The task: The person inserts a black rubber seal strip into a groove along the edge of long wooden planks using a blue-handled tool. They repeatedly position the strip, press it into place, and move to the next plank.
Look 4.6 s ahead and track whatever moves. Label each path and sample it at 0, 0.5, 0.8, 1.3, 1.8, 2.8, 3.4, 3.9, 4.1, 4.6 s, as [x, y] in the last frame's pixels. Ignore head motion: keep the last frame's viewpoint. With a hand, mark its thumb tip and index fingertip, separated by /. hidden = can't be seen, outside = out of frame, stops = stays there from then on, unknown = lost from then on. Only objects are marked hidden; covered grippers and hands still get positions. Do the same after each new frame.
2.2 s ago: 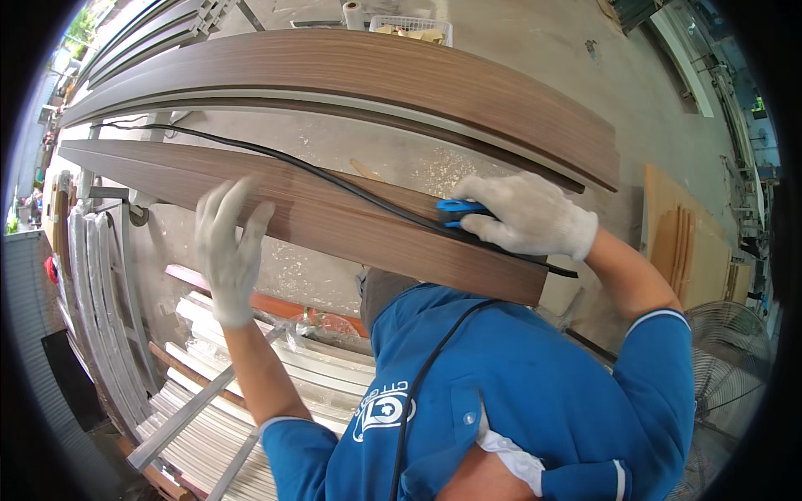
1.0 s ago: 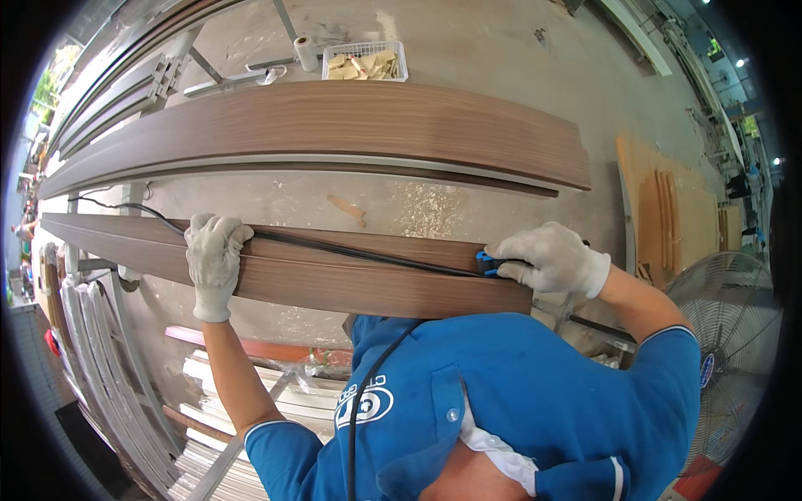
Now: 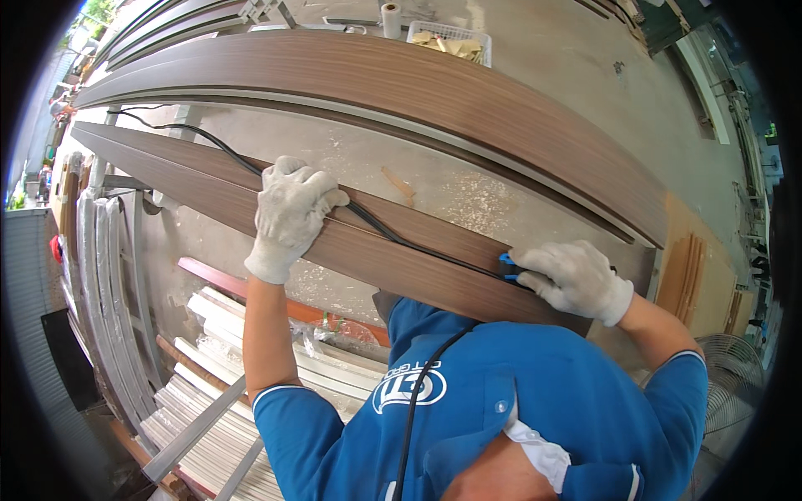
blue utility knife: [514, 267] [403, 229] [397, 230] [239, 174] [230, 168] [183, 155] [117, 147] [174, 152] [154, 146] [134, 139]
black rubber seal strip: [391, 234] [292, 199] [249, 187] [199, 166] [190, 163] [147, 146] [123, 139] [139, 148] [136, 145] [123, 138]
left hand: [340, 195]/[332, 194] [219, 167]/[217, 165] [164, 152]/[164, 148] [166, 155]/[167, 152] [173, 152]/[172, 150] [127, 135]/[126, 136] [127, 139]/[127, 138] [127, 138]/[125, 137] [128, 137]/[125, 136] [113, 134]/[114, 134]
right hand: [514, 280]/[505, 257] [411, 243]/[403, 222] [401, 245]/[394, 221] [243, 181]/[246, 169] [231, 175]/[232, 161] [182, 162]/[184, 151] [117, 150]/[121, 141] [171, 158]/[177, 149] [153, 150]/[156, 140] [133, 144]/[136, 134]

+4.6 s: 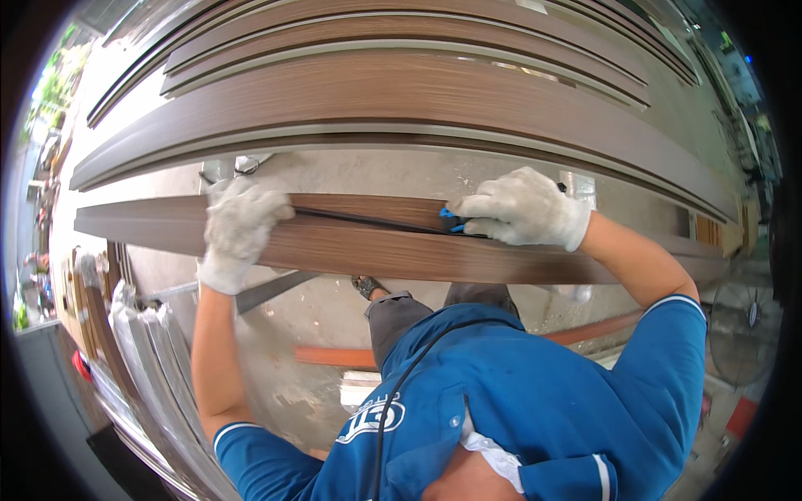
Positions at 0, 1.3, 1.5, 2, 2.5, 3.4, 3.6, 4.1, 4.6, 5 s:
blue utility knife: [456, 220] [226, 213] [232, 207] [248, 206] [235, 208] [220, 239] [224, 242] [273, 252] [283, 217] [347, 215]
black rubber seal strip: [363, 219] [213, 218] [198, 214] [160, 219] [173, 213] [147, 217] [148, 222] [193, 242] [128, 223] [112, 212]
left hand: [271, 214]/[273, 214] [194, 211]/[193, 211] [169, 210]/[168, 210] [119, 231]/[120, 219] [136, 211]/[134, 213] [136, 211]/[136, 210] [138, 211]/[139, 209] [172, 237]/[167, 238] [91, 215]/[89, 216] [60, 219]/[61, 215]
right hand: [470, 231]/[460, 211] [236, 219]/[234, 207] [241, 215]/[239, 200] [251, 217]/[251, 199] [236, 218]/[236, 202] [233, 273]/[216, 215] [244, 269]/[226, 221] [276, 276]/[254, 222] [270, 220]/[287, 192] [333, 206]/[356, 185]

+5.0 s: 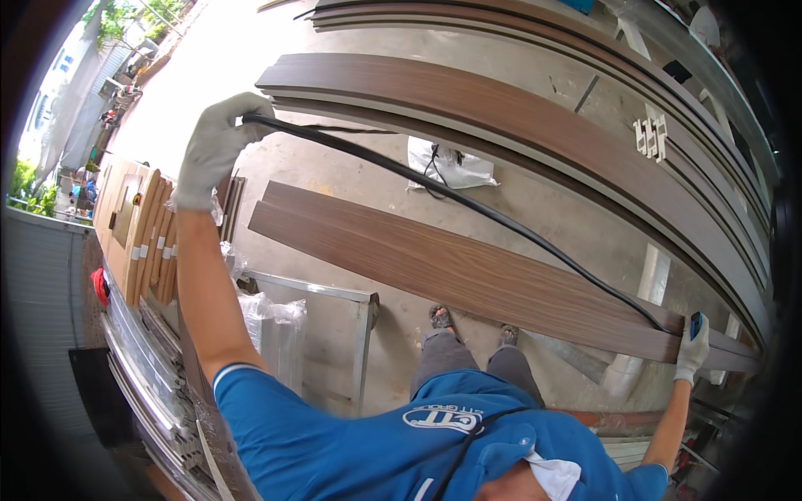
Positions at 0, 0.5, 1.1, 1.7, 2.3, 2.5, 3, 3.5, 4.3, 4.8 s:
blue utility knife: [695, 326] [697, 319] [696, 313] [603, 306] [595, 302] [623, 285] [673, 307] [660, 323] [553, 284] [552, 281]
black rubber seal strip: [464, 200] [370, 203] [504, 265] [535, 272] [569, 275] [581, 289] [607, 303] [603, 306] [527, 277] [507, 269]
left hand: [264, 123]/[266, 117] [239, 163]/[242, 145] [267, 175]/[266, 175] [448, 235]/[455, 211] [552, 257]/[541, 251] [544, 274]/[530, 262] [490, 263]/[481, 256] [491, 262]/[481, 263] [500, 263]/[493, 266] [469, 253]/[453, 240]
right hand: [691, 318]/[703, 311] [693, 314]/[703, 310] [686, 308]/[699, 299] [601, 313]/[603, 297] [592, 309]/[600, 294] [617, 300]/[623, 278] [670, 316]/[670, 293] [662, 332]/[663, 316] [565, 295]/[565, 279] [558, 293]/[563, 276]

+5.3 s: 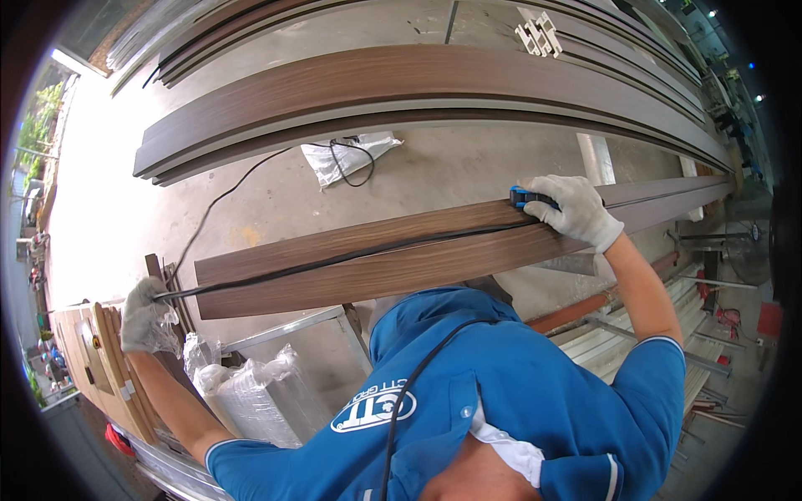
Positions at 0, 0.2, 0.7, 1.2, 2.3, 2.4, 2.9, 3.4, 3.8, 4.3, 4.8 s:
blue utility knife: [531, 199] [532, 195] [534, 194] [536, 208] [327, 250] [324, 251] [327, 248] [389, 235] [346, 244] [248, 265] [260, 261]
black rubber seal strip: [351, 256] [355, 251] [347, 255] [371, 259] [282, 263] [287, 265] [290, 265] [315, 265] [306, 263] [259, 260] [273, 263]
left hand: [163, 300]/[161, 290] [164, 289]/[167, 279] [166, 287]/[178, 288] [184, 282]/[192, 277] [196, 284]/[205, 279] [192, 282]/[204, 285] [182, 287]/[186, 256] [169, 281]/[182, 274] [170, 282]/[180, 273] [174, 280]/[180, 270] [185, 277]/[189, 274]
right hand: [528, 209]/[524, 187] [527, 205]/[526, 184] [530, 206]/[529, 181] [538, 219]/[534, 199] [349, 254]/[335, 237] [338, 255]/[323, 238] [339, 258]/[325, 236] [400, 245]/[381, 223] [360, 253]/[342, 231] [255, 271]/[250, 253] [269, 269]/[264, 250]

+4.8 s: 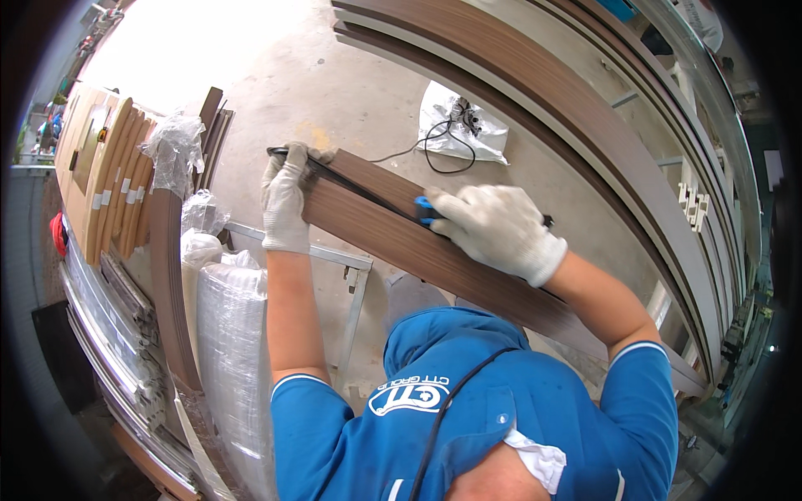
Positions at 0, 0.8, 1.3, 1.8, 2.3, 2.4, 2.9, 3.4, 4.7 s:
blue utility knife: [429, 209] [357, 173] [320, 165] [597, 288] [604, 338] [619, 301] [642, 323] [545, 245] [343, 130]
black rubber seal strip: [363, 192] [360, 180] [284, 166] [648, 349] [648, 349] [648, 349] [648, 349] [648, 349] [259, 160]
left hand: [294, 148]/[299, 147] [293, 153]/[301, 154] [286, 156]/[297, 156] [273, 143]/[269, 153] [602, 332]/[586, 321] [612, 319]/[601, 309] [597, 353]/[585, 340] [271, 198]/[274, 186] [227, 195]/[234, 211]
right hand: [436, 225]/[440, 202] [373, 190]/[374, 166] [347, 175]/[353, 161] [585, 297]/[586, 269] [606, 354]/[625, 338] [643, 358]/[665, 346] [634, 347]/[636, 316] [571, 286]/[541, 236] [360, 129]/[367, 111]

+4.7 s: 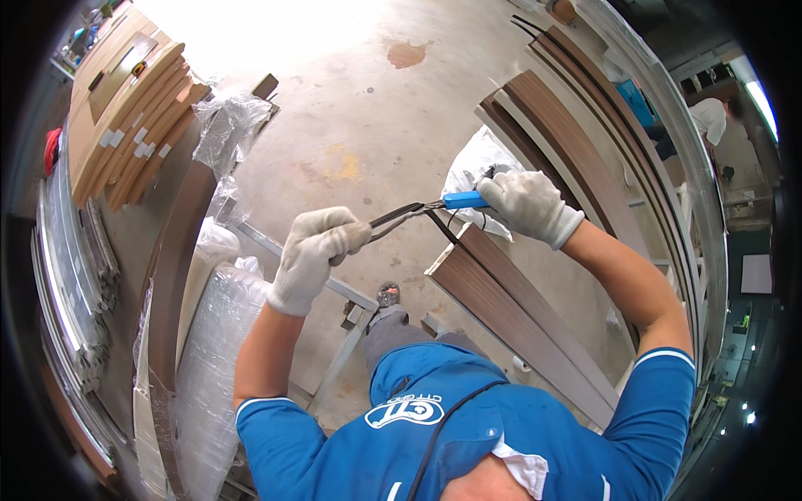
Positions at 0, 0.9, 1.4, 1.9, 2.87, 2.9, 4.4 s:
blue utility knife: [464, 200] [483, 182] [556, 102] [649, 410] [615, 443] [615, 445] [700, 325]
black rubber seal strip: [414, 208] [430, 236] [323, 234] hidden hidden hidden hidden
long grooved brown plank: [526, 316] [526, 316] [526, 316] [578, 383] [591, 399] [592, 400] [684, 282]
left hand: [362, 228]/[360, 245] [399, 309]/[384, 323] [344, 240]/[361, 247] unknown
right hand: [480, 206]/[492, 194] [525, 137]/[527, 131] [562, 129]/[574, 121] [652, 395]/[643, 397] [620, 430]/[620, 431] [621, 431]/[621, 432] [701, 307]/[699, 308]

